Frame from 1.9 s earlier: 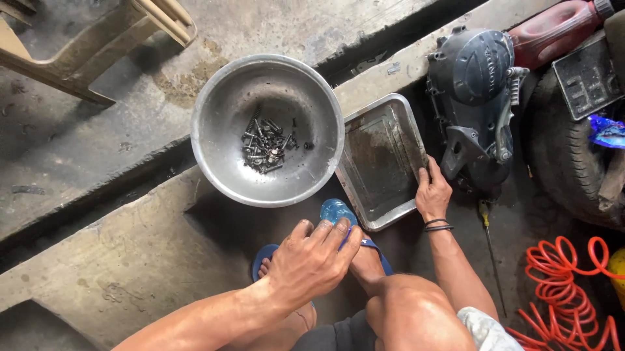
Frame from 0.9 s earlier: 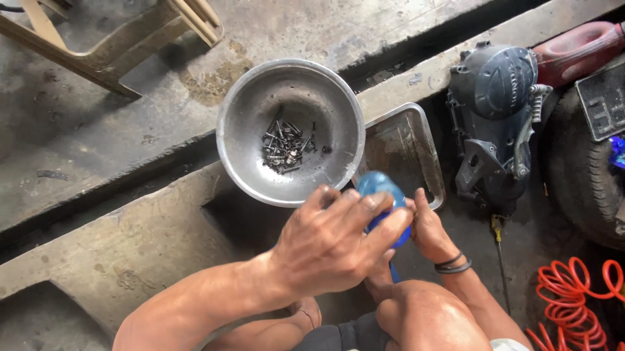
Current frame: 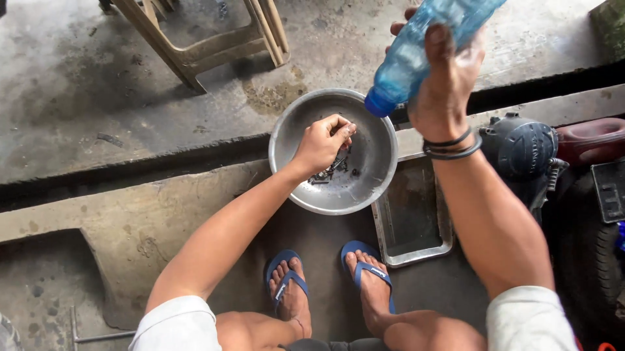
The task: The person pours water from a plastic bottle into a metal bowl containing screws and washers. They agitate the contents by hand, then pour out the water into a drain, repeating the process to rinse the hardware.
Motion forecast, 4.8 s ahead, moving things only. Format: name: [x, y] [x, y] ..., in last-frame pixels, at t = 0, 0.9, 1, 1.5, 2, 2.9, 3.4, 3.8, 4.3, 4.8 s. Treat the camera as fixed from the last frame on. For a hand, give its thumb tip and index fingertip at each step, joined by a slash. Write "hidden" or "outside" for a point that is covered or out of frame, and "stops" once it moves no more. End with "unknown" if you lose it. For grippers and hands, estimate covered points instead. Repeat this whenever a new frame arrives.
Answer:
blue plastic water bottle: [432, 41] [424, 66] [417, 68] [399, 70] [400, 72] [413, 73] [393, 72] [331, 83] [312, 77] [320, 75]
left hand: [352, 126]/[352, 136] [358, 137]/[361, 143] [350, 134]/[340, 148] [351, 132]/[344, 144] [348, 128]/[338, 143] [362, 143]/[351, 132] [347, 117]/[350, 120] [354, 124]/[344, 101] [345, 108]/[323, 84] [348, 118]/[324, 85]
right hand: [438, 36]/outside [385, 91]/[450, 71] [381, 96]/[431, 60] [368, 98]/[416, 61] [379, 91]/[427, 55] [394, 83]/[441, 56] [371, 83]/[412, 52] [383, 82]/[351, 61] [329, 130]/[335, 138] [328, 124]/[333, 154]

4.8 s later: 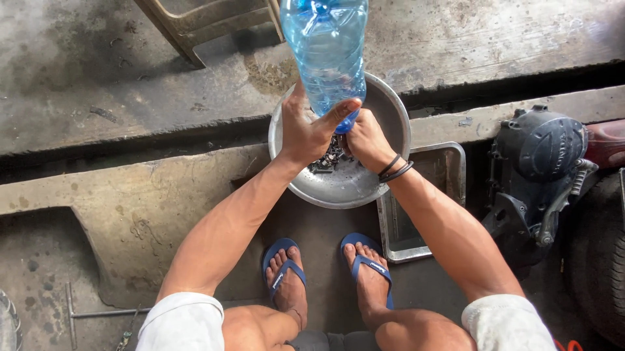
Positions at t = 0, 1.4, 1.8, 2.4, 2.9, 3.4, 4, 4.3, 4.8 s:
blue plastic water bottle: [329, 51] [297, 40] [267, 36] [273, 41] [265, 49] [244, 49] [236, 36] [282, 34] [293, 41]
round metal bowl: [339, 140] [339, 140] [339, 140] [339, 140] [339, 140] [339, 138] [363, 84] [363, 93] [355, 102]
pile of screws and washers: [329, 156] [329, 156] [329, 156] [329, 156] [329, 156] [325, 148] [340, 91] [334, 112] [334, 121]
left hand: [358, 103]/[333, 63] [339, 89]/[309, 53] [318, 72]/[293, 47] [320, 75]/[302, 50] [268, 52]/[281, 57] [249, 53]/[255, 52] [274, 51]/[255, 39] [325, 62]/[297, 41] [332, 75]/[301, 55]
right hand: [335, 109]/[339, 142] [332, 114]/[328, 122] [331, 106]/[332, 109] [345, 93]/[337, 108] [363, 101]/[360, 90] [390, 152]/[388, 130] [404, 129]/[412, 101] [407, 129]/[413, 102] [405, 132]/[405, 108]

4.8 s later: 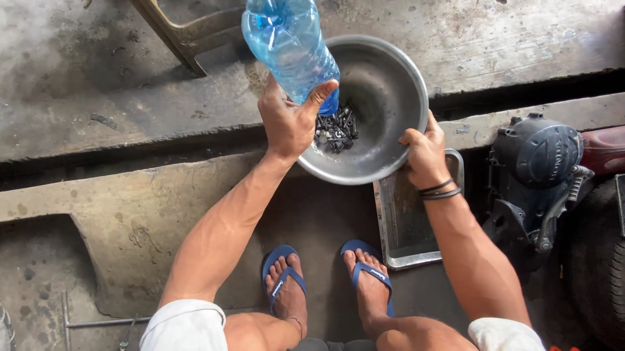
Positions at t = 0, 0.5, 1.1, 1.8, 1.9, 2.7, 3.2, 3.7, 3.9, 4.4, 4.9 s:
blue plastic water bottle: [294, 51] [288, 53] [293, 59] [293, 63] [292, 62] [275, 71] [268, 84] [266, 85] stops
round metal bowl: [354, 110] [364, 86] [330, 135] [334, 114] [347, 94] [342, 145] stops
pile of screws and washers: [335, 129] [339, 117] [341, 122] [335, 126] [338, 119] [337, 139] [322, 146] [325, 164] [324, 170] [319, 166] [331, 172]
left hand: [333, 83]/[301, 64] [332, 84]/[303, 64] [335, 92]/[304, 70] [336, 93]/[306, 70] [335, 93]/[306, 72] [326, 101]/[301, 79] [314, 104]/[293, 86] [312, 105]/[289, 88] [309, 104]/[288, 85] [304, 104]/[283, 84] [309, 107]/[287, 86]
right hand: [404, 139]/[404, 116] [399, 136]/[411, 106] [388, 145]/[393, 103] [390, 139]/[399, 103] [394, 134]/[407, 102] [396, 137]/[388, 104] [319, 161]/[326, 115] [321, 146]/[333, 146] [309, 146]/[334, 152] [320, 178]/[314, 146] [320, 144]/[336, 140]

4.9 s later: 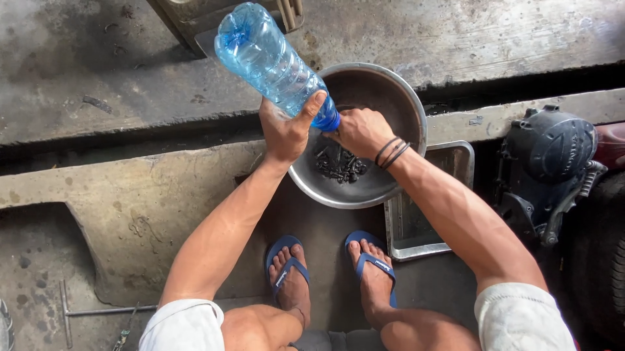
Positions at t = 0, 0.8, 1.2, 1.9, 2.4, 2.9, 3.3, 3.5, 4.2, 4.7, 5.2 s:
blue plastic water bottle: [274, 68] [280, 70] [292, 69] [326, 79] [318, 81] [273, 55] [325, 55] [320, 59] [301, 53] [408, 53] [438, 52]
pile of screws and washers: [341, 163] [343, 161] [365, 153] stops
left hand: [323, 94]/[300, 71] [326, 97]/[305, 73] [316, 78]/[315, 66] [360, 83]/[342, 74] [348, 85]/[328, 76] [298, 71]/[287, 58] [362, 110]/[325, 67] [367, 112]/[332, 69] [361, 98]/[332, 68] [333, 90]/[350, 75] [350, 98]/[342, 120]
right hand: [328, 132]/[344, 128] [325, 138]/[342, 129] [336, 128]/[321, 121] [349, 118]/[340, 117] [336, 120]/[328, 126] [379, 104]/[363, 120] [339, 120]/[335, 126] [333, 110]/[330, 119] [342, 108]/[336, 130] [364, 95]/[385, 61] [378, 97]/[373, 80]

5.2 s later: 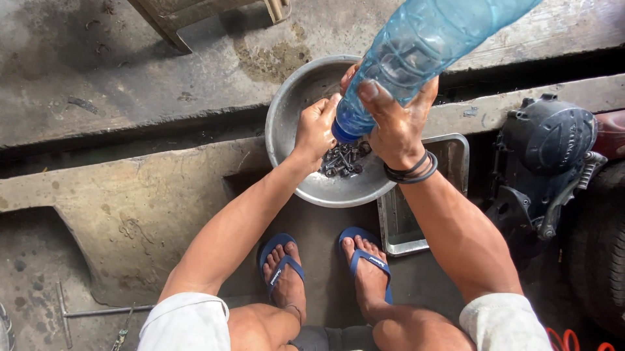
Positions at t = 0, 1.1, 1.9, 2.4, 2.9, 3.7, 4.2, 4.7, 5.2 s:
blue plastic water bottle: [422, 47] [429, 46] [458, 45] [458, 50] [478, 43] [461, 50] [447, 44] [420, 46] [427, 48]
left hand: [338, 95]/[329, 119] [357, 140]/[364, 127] [347, 140]/[375, 137] [348, 133]/[372, 132] [373, 143]/[377, 128] [344, 123]/[328, 134] [347, 114]/[337, 136] [335, 121]/[337, 120] [343, 112]/[345, 110]
right hand: [362, 95]/[355, 78] [364, 85]/[426, 59] [404, 74]/[458, 51] [393, 83]/[392, 77] [407, 87]/[476, 68] [480, 28]/[458, 26] [465, 24]/[450, 31] [456, 22]/[432, 40] [476, 24]/[457, 42]

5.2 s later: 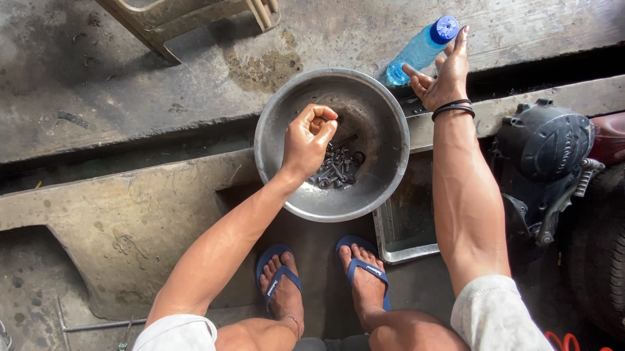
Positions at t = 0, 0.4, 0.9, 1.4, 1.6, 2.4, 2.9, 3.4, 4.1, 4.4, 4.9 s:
round metal bowl: [332, 145] [332, 145] [336, 142] [338, 143] [337, 144] [341, 147] stops
pile of screws and washers: [337, 166] [337, 166] [309, 173] [315, 181] [315, 179] [323, 187] [316, 185] [315, 189] [315, 189] [313, 186] [325, 186]
left hand: [333, 122]/[336, 121] [316, 103]/[302, 133] [282, 108]/[278, 84] [284, 106]/[281, 83] [285, 104]/[283, 83] [291, 103]/[287, 84] [296, 101]/[297, 87] stops
right hand: [468, 28]/[449, 44] [445, 38]/[439, 43] [313, 174]/[296, 151] [323, 184]/[312, 157] [335, 188]/[317, 156] [336, 171]/[332, 173] [328, 173]/[324, 168] [322, 196]/[312, 181] [330, 188]/[319, 173] [321, 194]/[306, 174] [319, 167]/[321, 156]

